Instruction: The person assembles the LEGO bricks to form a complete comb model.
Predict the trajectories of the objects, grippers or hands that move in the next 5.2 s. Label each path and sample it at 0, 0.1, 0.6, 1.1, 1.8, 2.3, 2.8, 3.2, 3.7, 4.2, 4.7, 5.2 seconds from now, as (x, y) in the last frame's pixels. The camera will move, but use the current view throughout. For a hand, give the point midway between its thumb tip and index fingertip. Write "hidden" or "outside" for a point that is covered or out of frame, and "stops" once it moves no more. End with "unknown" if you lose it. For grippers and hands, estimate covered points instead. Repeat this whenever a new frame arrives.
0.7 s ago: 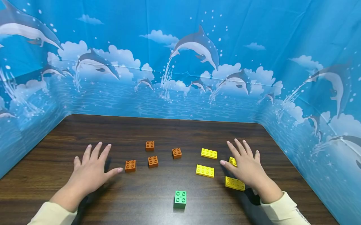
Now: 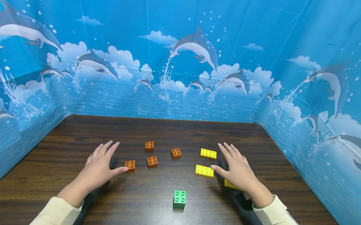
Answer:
brown square LEGO brick: (130, 166) (130, 166) (130, 166) (130, 166) (130, 166) (130, 166) (130, 166) (130, 165) (130, 165) (133, 163) (142, 160) (153, 163)
left hand: (119, 155) (120, 155) (123, 154) (126, 158) (127, 163) (127, 164) (127, 166) (127, 166) (126, 166) (129, 163) (138, 161) (150, 164)
right hand: (211, 155) (209, 155) (201, 162) (193, 171) (183, 182) (177, 191) (175, 197) stops

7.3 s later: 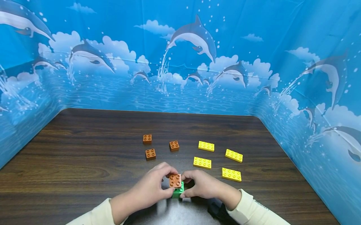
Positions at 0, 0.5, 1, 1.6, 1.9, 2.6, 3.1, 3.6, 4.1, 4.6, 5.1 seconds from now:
left hand: (172, 183) (174, 187) (176, 187) (176, 188) (176, 189) (176, 188) (176, 187) stops
right hand: (174, 191) (175, 192) (175, 191) (176, 192) (176, 192) (177, 185) (177, 186) (176, 186) (176, 186) (176, 185) (187, 169)

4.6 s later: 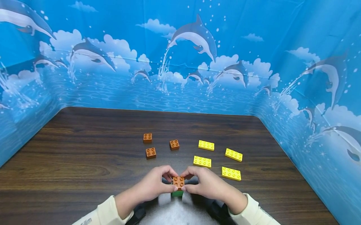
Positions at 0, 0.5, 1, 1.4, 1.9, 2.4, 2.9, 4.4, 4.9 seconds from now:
yellow flat LEGO plate: (231, 174) (231, 174) (231, 174) (231, 174) (231, 174) (231, 174) (227, 174) (200, 168) (189, 174)
right hand: (176, 184) (188, 168) (205, 155) (218, 154) (220, 171) (221, 172) (221, 176) (194, 170) (183, 175)

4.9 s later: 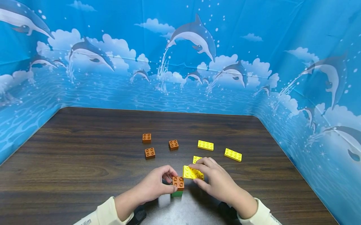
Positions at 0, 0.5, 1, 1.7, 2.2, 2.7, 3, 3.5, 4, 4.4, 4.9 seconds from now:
yellow flat LEGO plate: (193, 173) (189, 177) (185, 180) stops
right hand: (187, 174) (182, 179) (178, 181) stops

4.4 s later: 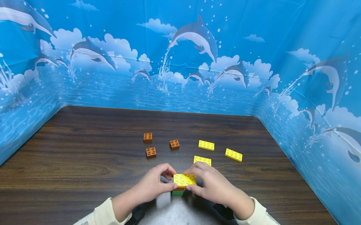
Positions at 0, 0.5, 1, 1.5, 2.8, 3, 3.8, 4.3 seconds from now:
left hand: (173, 181) (174, 180) (173, 181) (173, 183) (147, 147) (143, 144) (146, 149) (147, 152)

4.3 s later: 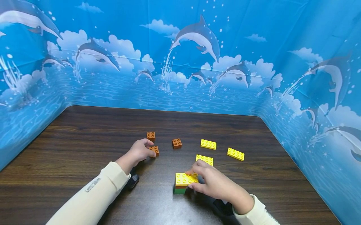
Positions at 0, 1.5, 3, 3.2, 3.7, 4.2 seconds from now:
brown square LEGO brick: (154, 151) (163, 150) (176, 166) (177, 168) (181, 174) (181, 175)
left hand: (150, 151) (159, 151) (173, 167) (175, 170) (179, 176) (179, 177)

